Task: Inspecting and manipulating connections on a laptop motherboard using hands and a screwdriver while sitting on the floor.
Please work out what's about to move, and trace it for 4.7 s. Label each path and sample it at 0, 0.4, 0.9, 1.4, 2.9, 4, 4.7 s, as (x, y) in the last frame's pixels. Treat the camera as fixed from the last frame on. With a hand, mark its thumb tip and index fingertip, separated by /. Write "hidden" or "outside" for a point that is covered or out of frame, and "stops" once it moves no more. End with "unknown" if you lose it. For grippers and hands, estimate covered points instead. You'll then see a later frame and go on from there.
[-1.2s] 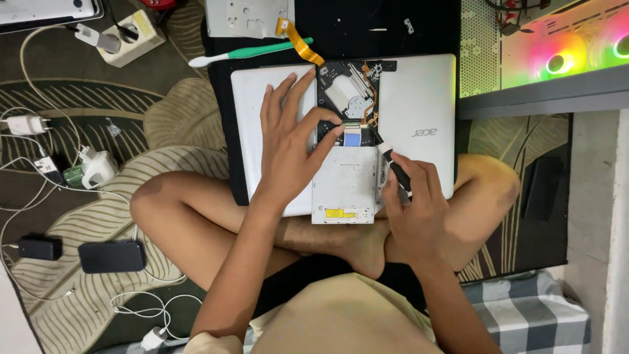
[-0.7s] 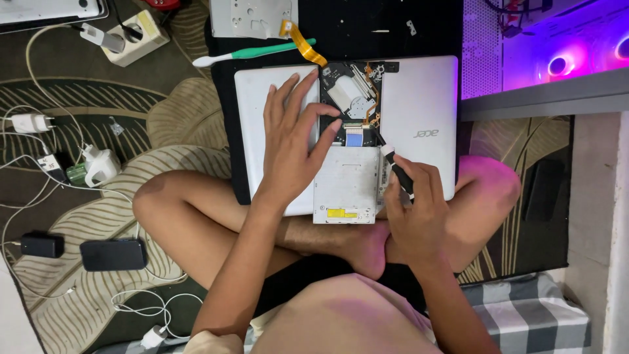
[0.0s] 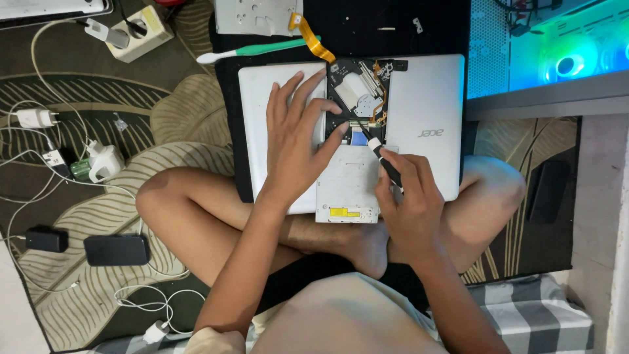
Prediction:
black and white screwdriver: (384, 160) (394, 162) (421, 129) (403, 133) (384, 125) (395, 210) (414, 130)
left hand: (347, 126)/(337, 115) (345, 126)/(339, 115) (346, 123)/(342, 98) (347, 123)/(341, 97) (355, 127)/(342, 88) (370, 160)/(379, 170) (368, 117)/(363, 112)
right hand: (387, 168)/(383, 150) (391, 170)/(394, 156) (401, 128)/(410, 117) (386, 131)/(385, 118) (379, 126)/(376, 110) (388, 214)/(387, 171) (402, 125)/(397, 109)

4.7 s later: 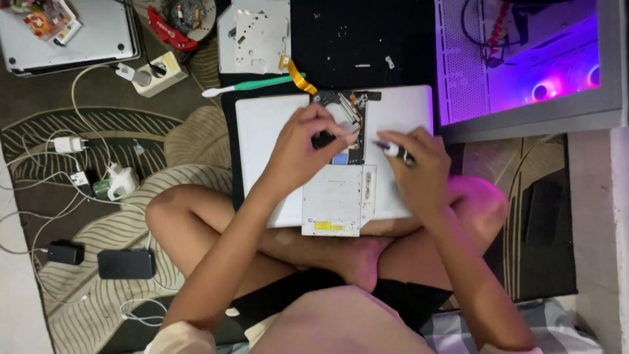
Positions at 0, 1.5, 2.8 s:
black and white screwdriver: (398, 152) (386, 147) (391, 145)
right hand: (388, 149)/(381, 134) (371, 145)/(367, 125) (378, 150)/(371, 125)

